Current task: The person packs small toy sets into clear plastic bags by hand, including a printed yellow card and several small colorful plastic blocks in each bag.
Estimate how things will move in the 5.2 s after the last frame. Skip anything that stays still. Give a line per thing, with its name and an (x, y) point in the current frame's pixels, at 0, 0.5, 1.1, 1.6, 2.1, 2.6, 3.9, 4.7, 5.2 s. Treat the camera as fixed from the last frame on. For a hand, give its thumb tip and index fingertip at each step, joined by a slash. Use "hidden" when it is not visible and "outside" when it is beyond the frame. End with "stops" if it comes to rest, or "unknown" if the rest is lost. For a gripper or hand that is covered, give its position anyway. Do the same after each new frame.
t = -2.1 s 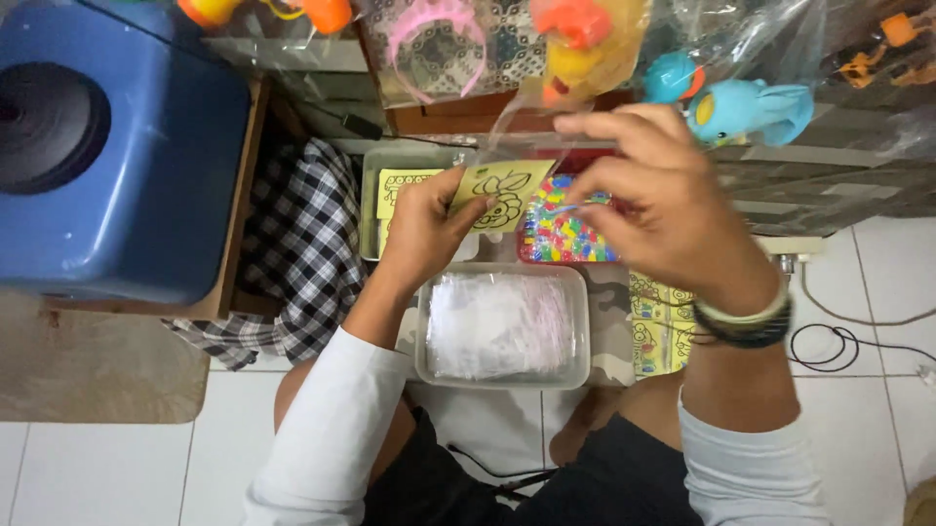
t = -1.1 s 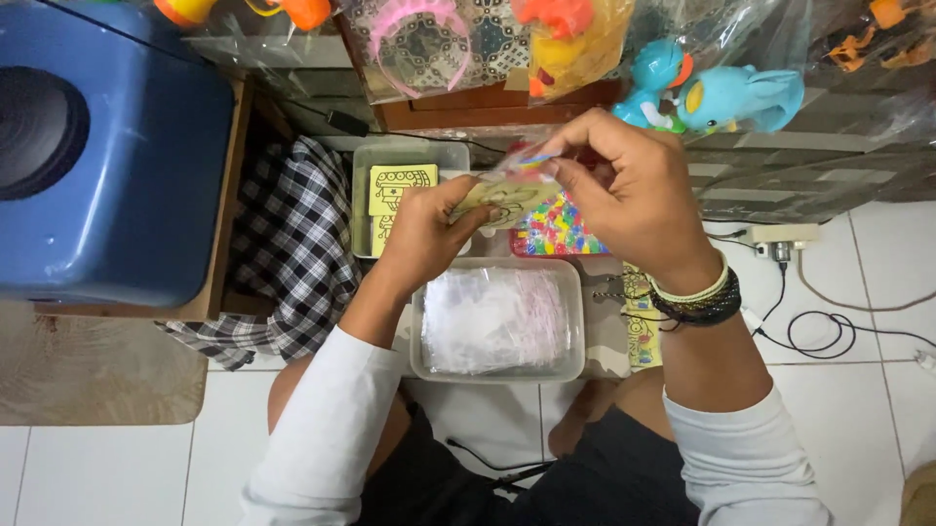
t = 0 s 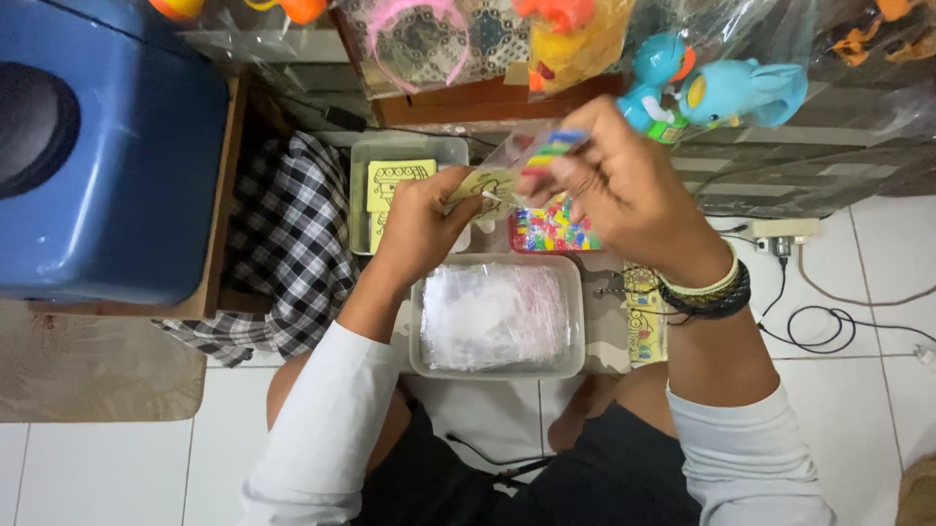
clear plastic bag with yellow fruit card: (500, 178) (498, 185) (516, 195) (517, 193) (513, 196) (414, 134) (374, 139) stops
strip of small colorful blocks: (551, 150) (528, 170) (546, 162) (553, 171) (521, 204) (418, 137) (381, 144) stops
left hand: (481, 206)/(483, 188) (487, 210)/(486, 188) (502, 224)/(497, 217) (497, 224)/(494, 215) (496, 218)/(499, 193) (401, 156)/(396, 143) (365, 157)/(354, 148) (370, 157)/(361, 150) (371, 155)/(362, 147)
right hand: (556, 166)/(563, 150) (554, 178)/(545, 161) (566, 165)/(551, 132) (587, 159)/(569, 142) (556, 185)/(555, 175) (543, 125)/(540, 116) (512, 174)/(513, 176) (499, 182)/(501, 181) (502, 176)/(500, 176)

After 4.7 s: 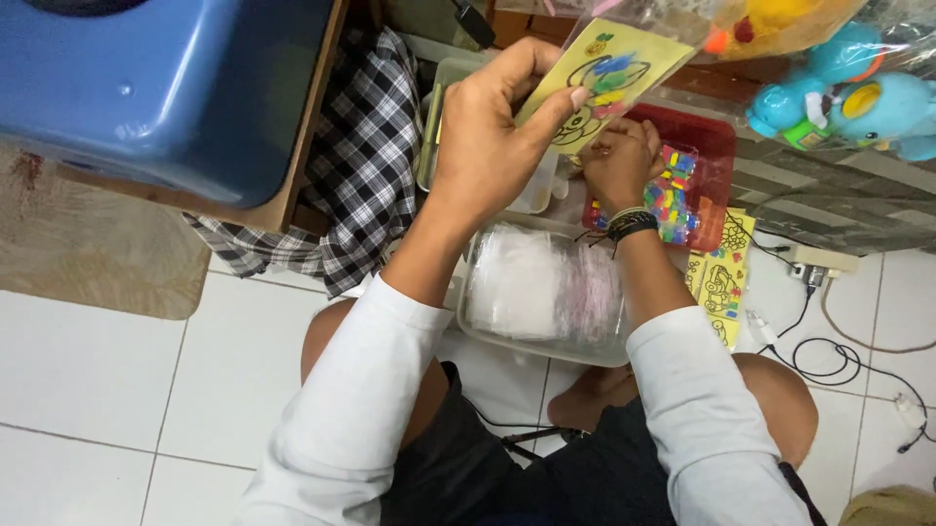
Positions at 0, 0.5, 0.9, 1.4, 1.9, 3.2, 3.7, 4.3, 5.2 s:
clear plastic bag with yellow fruit card: (608, 73) (603, 74) (610, 75) (695, 135) (745, 172) (707, 163) (695, 170) (687, 159) (677, 169)
strip of small colorful blocks: (610, 85) (606, 84) (612, 84) (689, 153) (721, 184) (683, 200) (677, 211) (674, 196) (658, 217)
thin wooden stick: hidden hidden (643, 108) (915, 105) (794, 160) hidden hidden hidden hidden
left hand: (577, 96)/(569, 85) (577, 95)/(571, 81) (580, 96)/(575, 82) (655, 157)/(660, 141) (690, 187)/(694, 169) (676, 177)/(683, 145) (671, 145)/(666, 149) (685, 117)/(692, 119) (677, 166)/(710, 137)
right hand: (589, 153)/(590, 153) (598, 148)/(596, 148) (642, 124)/(648, 95) (915, 98)/outside (826, 145)/(849, 130) (782, 152)/(801, 151) (747, 156)/(864, 35) (752, 117)/(735, 132) (750, 118)/(729, 136)

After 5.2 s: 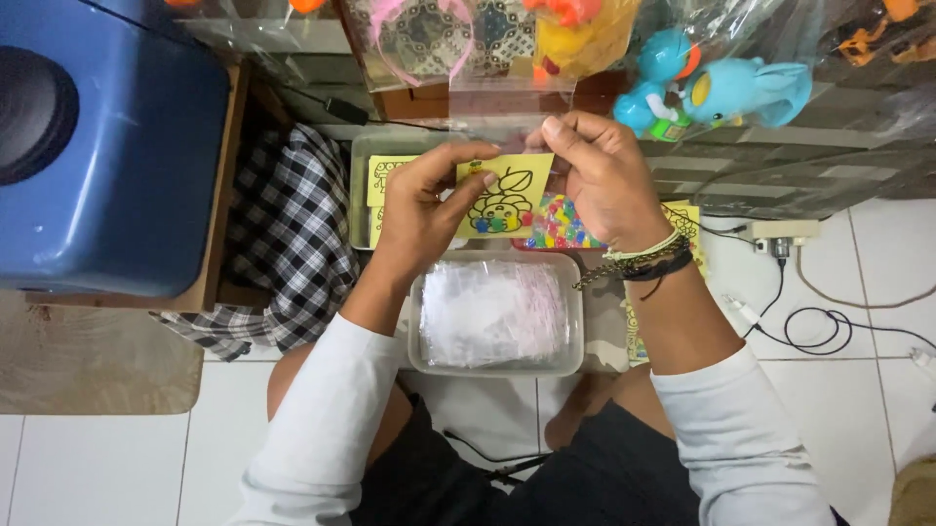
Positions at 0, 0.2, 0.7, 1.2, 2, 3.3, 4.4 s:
clear plastic bag with yellow fruit card: (503, 178) (488, 164) (481, 177) (480, 183) (495, 174) (696, 230) (666, 257)
strip of small colorful blocks: (502, 222) (488, 202) (478, 202) (481, 204) (504, 210) (692, 252) (676, 276)
left hand: (498, 176)/(503, 148) (485, 163)/(484, 131) (474, 159)/(468, 128) (462, 160)/(455, 161) (468, 163)/(454, 165) (447, 287)/(442, 252) (445, 289)/(453, 271)
right hand: (552, 122)/(544, 140) (539, 123)/(551, 75) (511, 155)/(512, 127) (517, 160)/(519, 157) (538, 162)/(540, 149) (717, 228)/(722, 225) (715, 169)/(710, 156)

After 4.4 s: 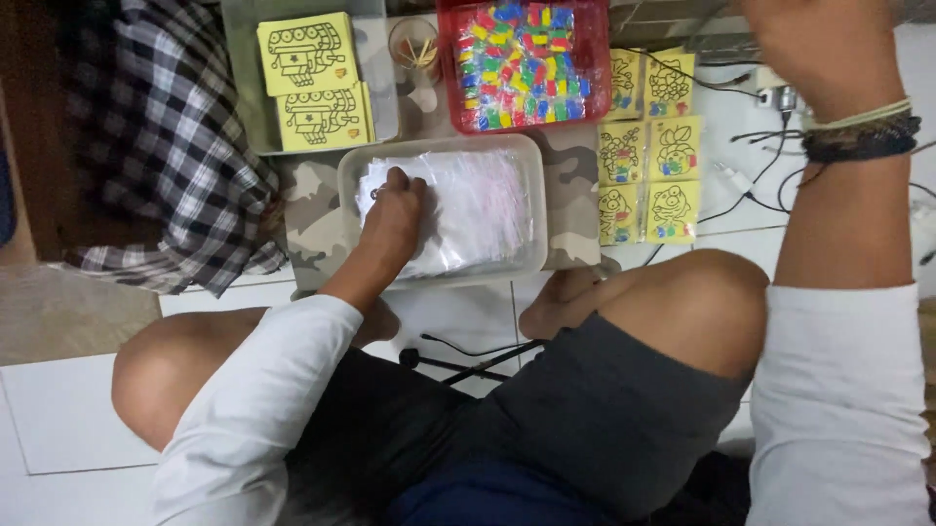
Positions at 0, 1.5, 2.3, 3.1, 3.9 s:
clear plastic bag: hidden (458, 182) (448, 167) (358, 111) (53, 39)
left hand: (411, 211)/(417, 189) (408, 214)/(410, 200) (448, 190)/(462, 175) (372, 150)/(374, 141) (59, 82)/(53, 64)
right hand: (734, 2)/outside (516, 133)/(509, 125) (436, 121)/(420, 99) (384, 124)/(387, 121) (348, 68)/(359, 63)

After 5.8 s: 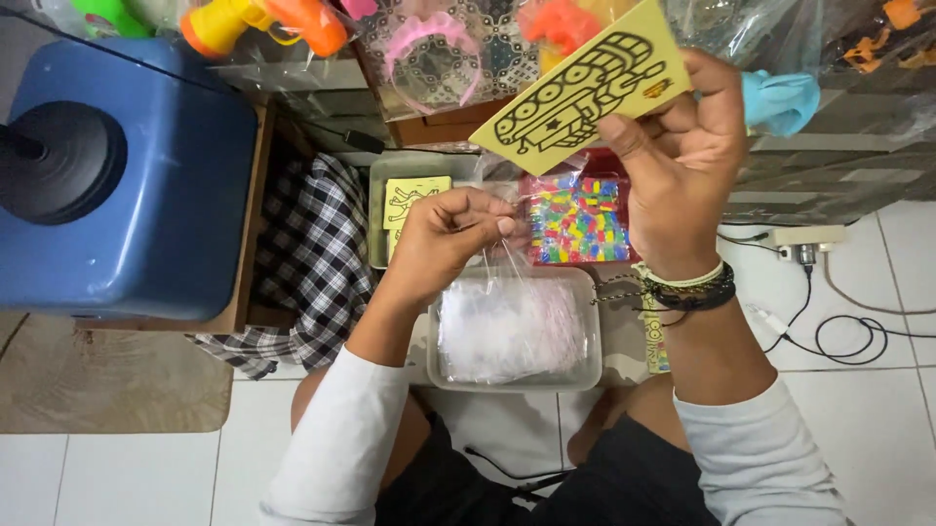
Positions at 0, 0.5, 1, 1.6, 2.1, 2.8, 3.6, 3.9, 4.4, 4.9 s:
clear plastic bag: (502, 216) (489, 211) (494, 212) (484, 208) (491, 209) (477, 180) (468, 177) (484, 176) (508, 200) (500, 199)
yellow card with tank drawing: (581, 91) (557, 113) (521, 158) (480, 228) (487, 229) (472, 200) (465, 196) (483, 196) (499, 216) (496, 214)
strip of small colorful blocks: hidden hidden hidden hidden hidden hidden hidden (606, 167) (526, 220) (566, 148)
left hand: (506, 228)/(507, 215) (497, 226)/(503, 211) (492, 228)/(495, 224) (488, 224)/(488, 218) (494, 237)/(496, 221) (458, 212)/(459, 197) (453, 210)/(453, 195) (473, 210)/(474, 198) (494, 228)/(492, 221) (494, 228)/(493, 220)
right hand: (606, 124)/(671, 60) (584, 146)/(620, 69) (563, 153)/(565, 109) (513, 216)/(502, 186) (521, 196)/(514, 186) (583, 167)/(577, 160) (605, 195)/(594, 193) (627, 161)/(624, 141) (539, 216)/(542, 219) (590, 150)/(598, 136)

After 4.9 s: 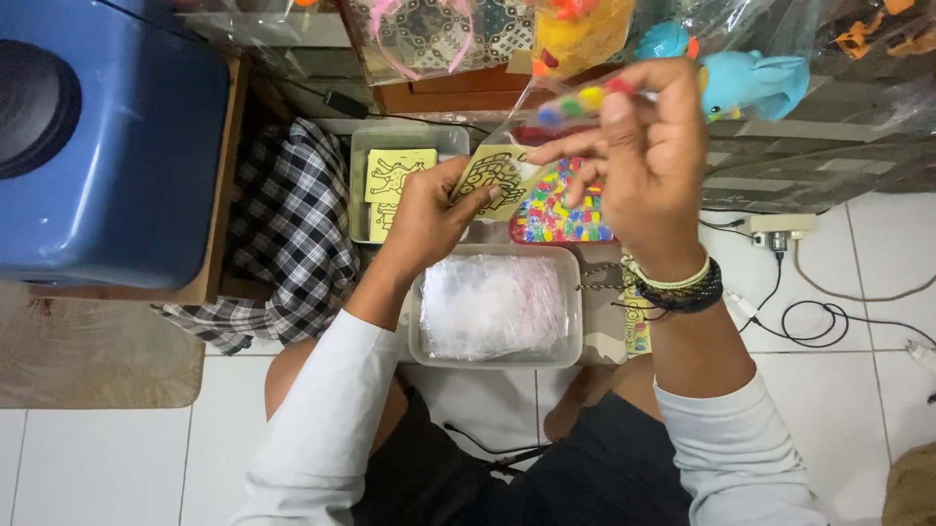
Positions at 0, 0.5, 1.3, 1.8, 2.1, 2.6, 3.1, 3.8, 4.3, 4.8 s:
clear plastic bag: (505, 161) (508, 170) (531, 164) (508, 155) (396, 112) (384, 116) (382, 113) (501, 143) (523, 154) (505, 149)
yellow card with tank drawing: (496, 180) (502, 184) (527, 188) (505, 168) (397, 120) (387, 124) (385, 121) (494, 163) (513, 177) (501, 170)
strip of small colorful blocks: (582, 102) (544, 152) (530, 187) (508, 171) (409, 117) (390, 128) (387, 124) (497, 165) (516, 177) (509, 175)
thin wooden stick: hidden hidden hidden hidden hidden hidden hidden (596, 88) (544, 130) hidden
left hand: (493, 194)/(492, 185) (501, 200)/(495, 199) (516, 202)/(517, 189) (492, 177)/(495, 161) (402, 127)/(399, 115) (377, 141)/(369, 114) (376, 137)/(375, 116) (485, 175)/(486, 162) (505, 188)/(507, 176) (496, 182)/(497, 173)
right hand: (609, 104)/(617, 90) (564, 141)/(565, 134) (590, 121)/(596, 90) (563, 124)/(564, 113) (525, 139)/(521, 134) (491, 146)/(507, 140) (487, 145)/(503, 139) (625, 74)/(649, 57) (554, 119)/(559, 91) (535, 124)/(533, 96)

